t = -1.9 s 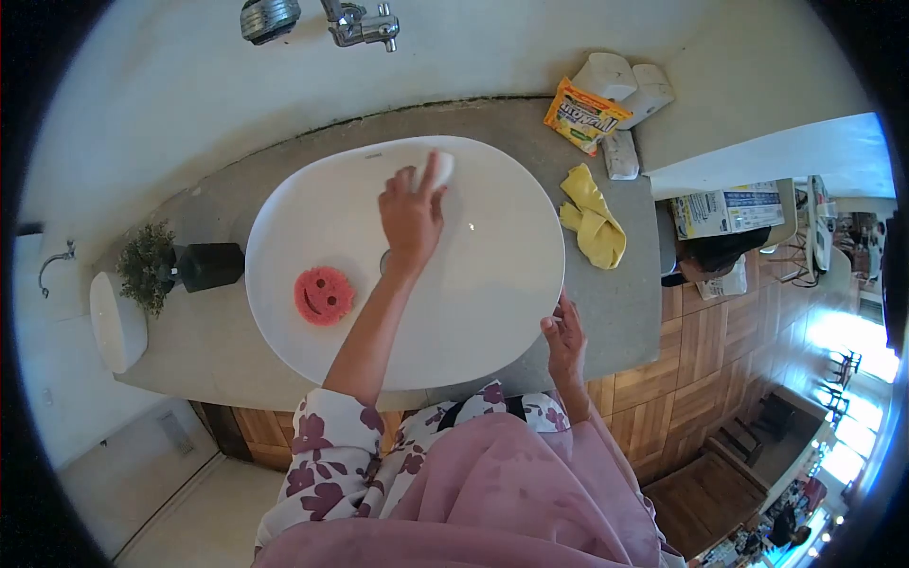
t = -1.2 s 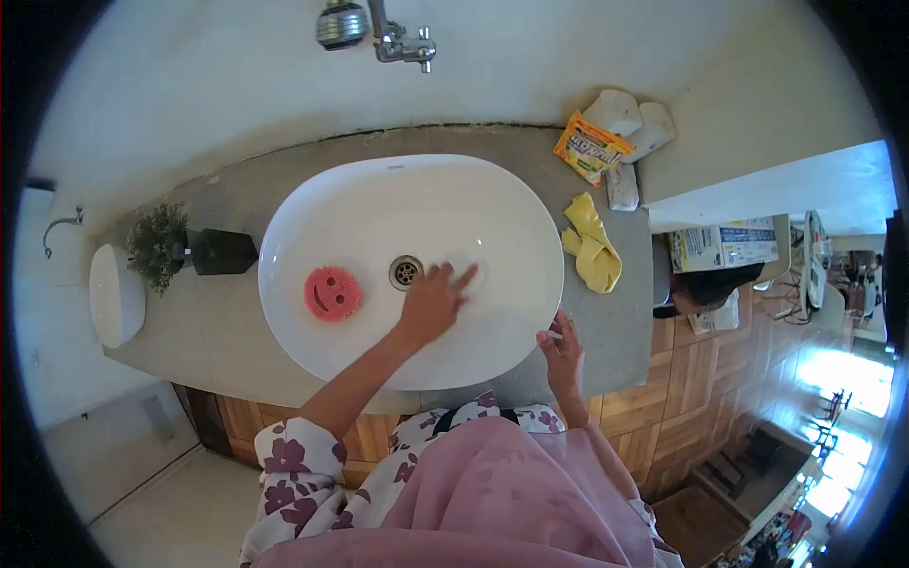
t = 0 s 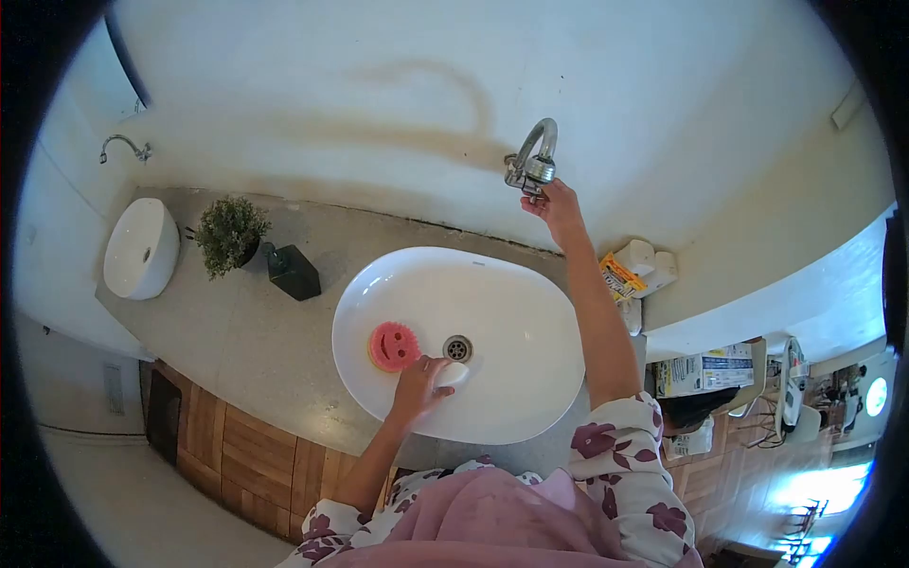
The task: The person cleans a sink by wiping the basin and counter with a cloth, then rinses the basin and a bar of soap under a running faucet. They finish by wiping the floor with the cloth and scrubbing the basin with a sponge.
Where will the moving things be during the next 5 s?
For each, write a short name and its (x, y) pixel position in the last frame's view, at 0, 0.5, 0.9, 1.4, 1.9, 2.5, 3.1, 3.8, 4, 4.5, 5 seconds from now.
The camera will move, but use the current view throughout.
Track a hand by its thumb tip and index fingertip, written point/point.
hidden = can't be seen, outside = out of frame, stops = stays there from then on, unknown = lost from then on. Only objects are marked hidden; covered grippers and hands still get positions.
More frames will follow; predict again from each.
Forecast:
small white sponge block: (452, 373) (452, 372) (452, 372) (452, 373) (456, 366) (477, 325) (461, 338) (438, 347) (436, 355) (422, 365) (411, 377)
left hand: (452, 391)/(448, 360) (453, 390)/(449, 359) (453, 389)/(448, 359) (454, 388)/(448, 358) (457, 382)/(451, 352) (481, 340)/(473, 312) (470, 353)/(457, 326) (449, 360)/(434, 335) (445, 369)/(430, 344) (429, 379)/(414, 352) (418, 387)/(402, 364)
right hand: (540, 177)/(532, 178) (535, 179)/(536, 172) (536, 180)/(538, 171) (535, 180)/(539, 170) (554, 195)/(554, 188) (504, 272)/(500, 271) (534, 188)/(537, 171) (531, 231)/(529, 221) (531, 259)/(524, 260) (538, 177)/(530, 177) (530, 188)/(532, 172)

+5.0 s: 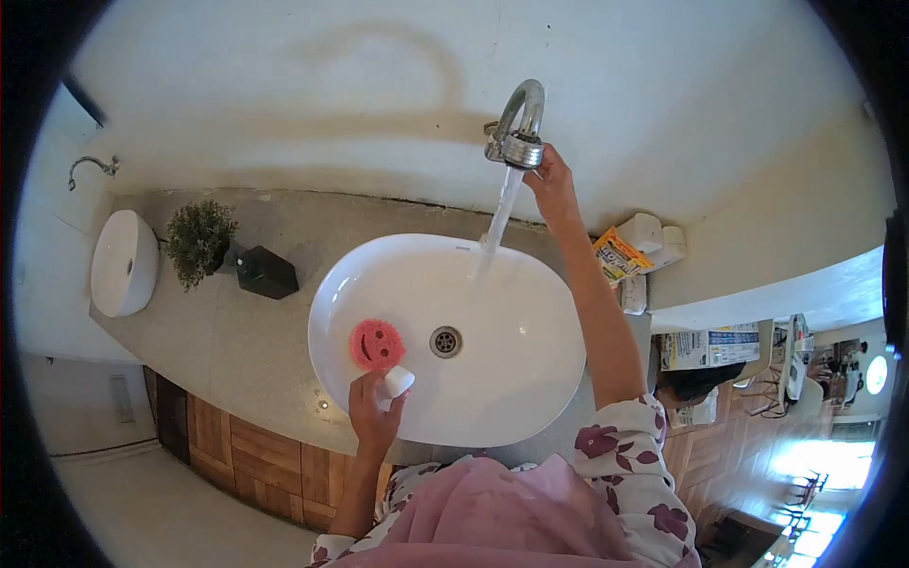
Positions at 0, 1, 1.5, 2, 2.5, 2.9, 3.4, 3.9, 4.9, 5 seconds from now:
left hand: (403, 392)/(383, 372) (400, 390)/(376, 373) (400, 390)/(374, 373) (399, 389)/(372, 372) stops
right hand: (516, 163)/(519, 144) (484, 294)/(488, 276) (477, 396)/(478, 376) (466, 292)/(471, 289) (502, 435)/(530, 388) (421, 393)/(414, 398) (432, 346)/(424, 356) (519, 446)/(506, 410) (450, 285)/(446, 296) (453, 276)/(458, 265)

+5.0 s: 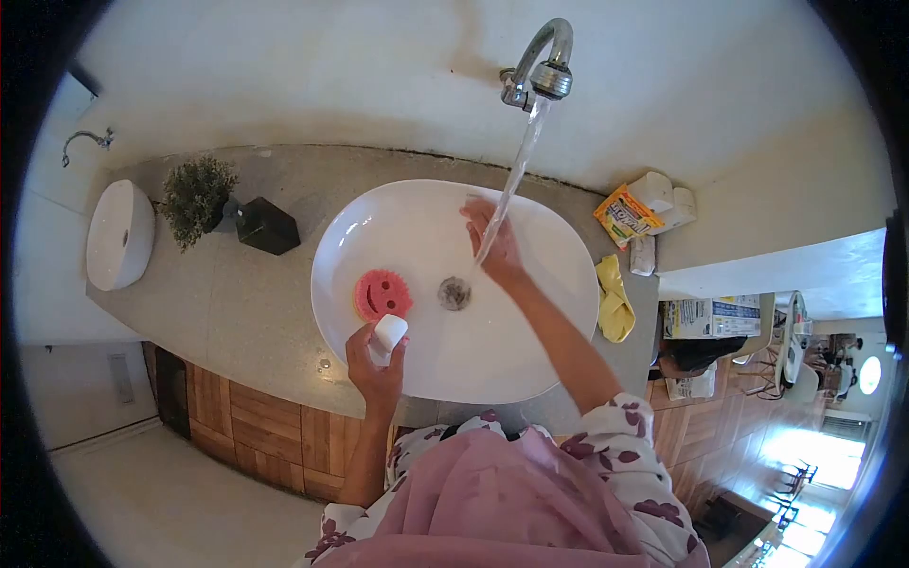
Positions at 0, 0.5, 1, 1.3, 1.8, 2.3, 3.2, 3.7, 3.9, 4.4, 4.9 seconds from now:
small white sponge block: (388, 334) (387, 333) (385, 334) (385, 332) (386, 335) (389, 333) (392, 333) (358, 321) (301, 307) (305, 316) (340, 312)
pink smiley sponge: (381, 295) (381, 295) (381, 295) (381, 295) (381, 295) (381, 295) (381, 295) (381, 295) (379, 293) (372, 271) (372, 271)
left hand: (403, 339)/(374, 325) (403, 340)/(373, 324) (403, 340)/(372, 325) (401, 339)/(372, 325) (402, 340)/(372, 326) (403, 340)/(374, 325) (404, 341)/(375, 324) (379, 329)/(343, 314) (325, 311)/(286, 304) (326, 317)/(291, 312) (360, 317)/(325, 306)
right hand: (465, 223)/(469, 213) (474, 402)/(475, 364) (470, 267)/(462, 284) (409, 394)/(407, 359) (483, 370)/(492, 326) (505, 360)/(496, 320) (472, 257)/(466, 273) (418, 339)/(414, 328) (375, 339)/(367, 328) (390, 412)/(375, 365) (477, 354)/(476, 332)

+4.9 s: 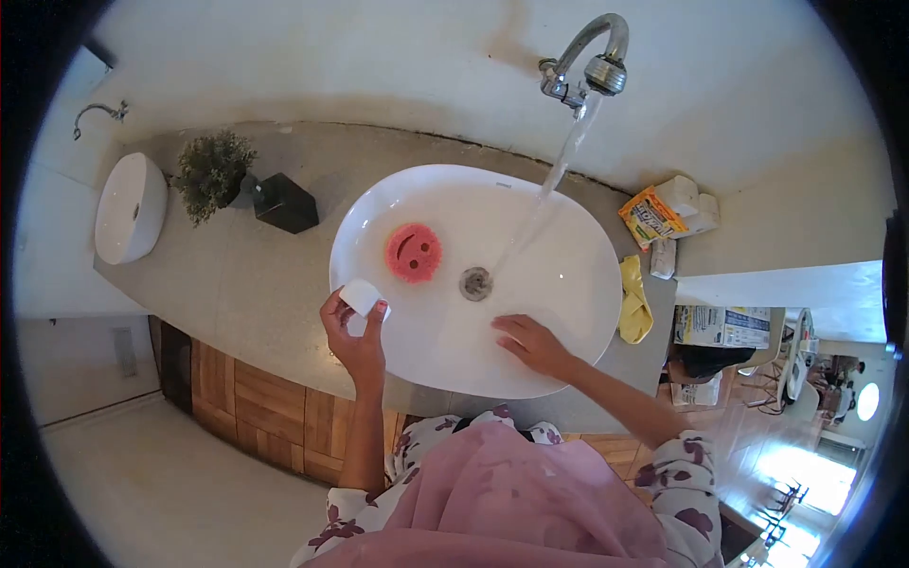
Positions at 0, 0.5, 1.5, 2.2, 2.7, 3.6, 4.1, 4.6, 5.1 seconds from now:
small white sponge block: (361, 297) (326, 307) (341, 302) (380, 299) stops
left hand: (381, 303)/(345, 290) (349, 310)/(312, 302) (360, 307)/(325, 298) (400, 307)/(365, 291) stops
right hand: (498, 347)/(497, 324) (417, 285)/(409, 289) (461, 400)/(438, 373) (409, 370)/(393, 340) (508, 357)/(496, 323) (478, 257)/(475, 273) (546, 278)/(545, 251) (501, 406)/(500, 363) (492, 352)/(508, 307)

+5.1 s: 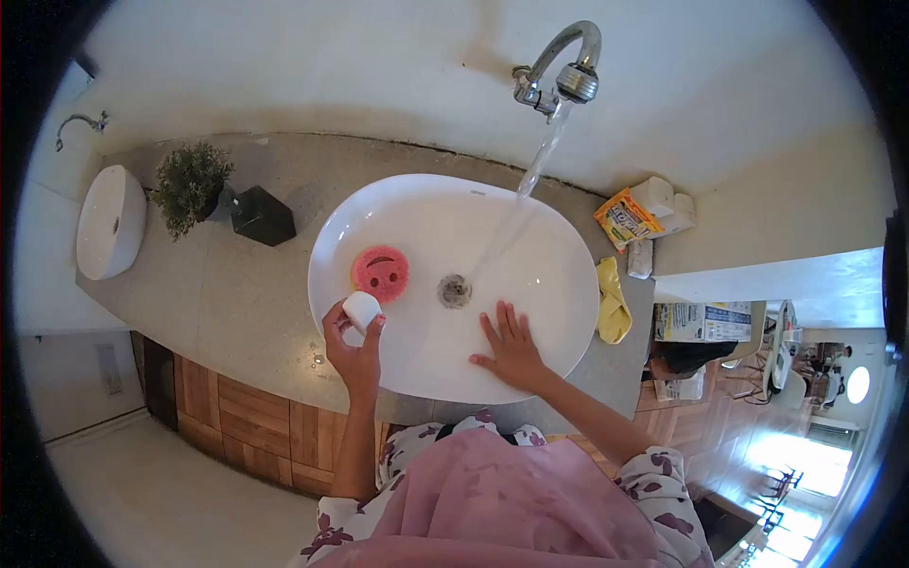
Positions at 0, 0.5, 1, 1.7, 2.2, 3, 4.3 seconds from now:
right hand: (472, 359)/(487, 313) (440, 261)/(442, 219) (488, 238)/(509, 206) (415, 357)/(406, 320) (519, 363)/(512, 324) (500, 374)/(516, 331) (431, 389)/(423, 356)

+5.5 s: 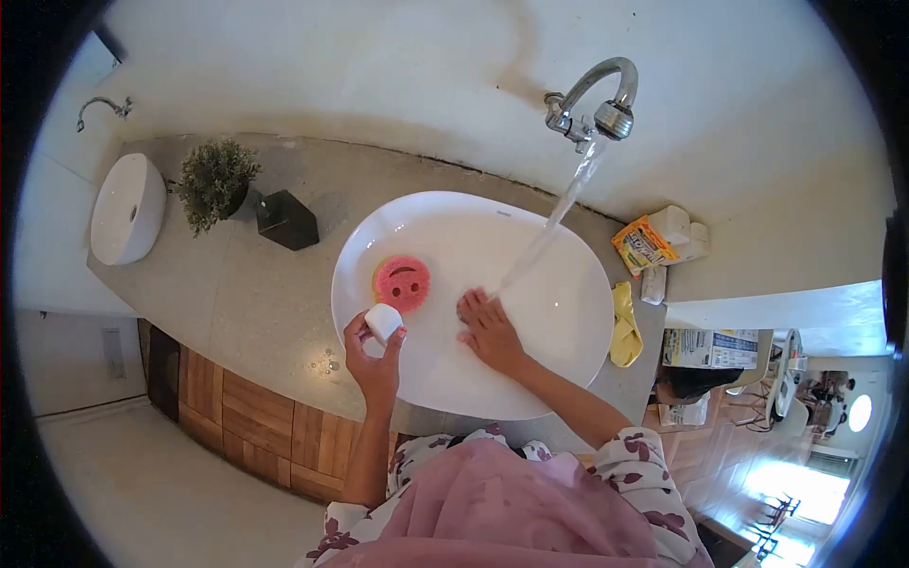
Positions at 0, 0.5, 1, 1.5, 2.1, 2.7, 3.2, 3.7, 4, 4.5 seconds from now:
small white sponge block: (384, 321) (383, 320) (384, 321) (384, 321) (385, 321) (384, 318) (386, 321) (401, 342) (398, 341) (391, 343)
yellow cloth: (625, 325) (625, 325) (625, 325) (625, 325) (625, 325) (625, 325) (625, 325) (622, 309) (570, 187) (454, 205)
left hand: (402, 330)/(368, 313) (401, 330)/(369, 313) (401, 329)/(369, 313) (402, 330)/(370, 313) (403, 330)/(371, 313) (403, 327)/(372, 311) (402, 329)/(371, 311) (419, 350)/(387, 334) (415, 348)/(384, 334) (410, 351)/(378, 338)
right hand: (460, 337)/(464, 300) (418, 363)/(419, 322) (551, 333)/(550, 299) (573, 146)/(595, 122) (575, 133)/(582, 125) (575, 129)/(581, 122) (583, 122)/(581, 129) (614, 332)/(630, 310) (584, 215)/(580, 185) (481, 219)/(467, 212)

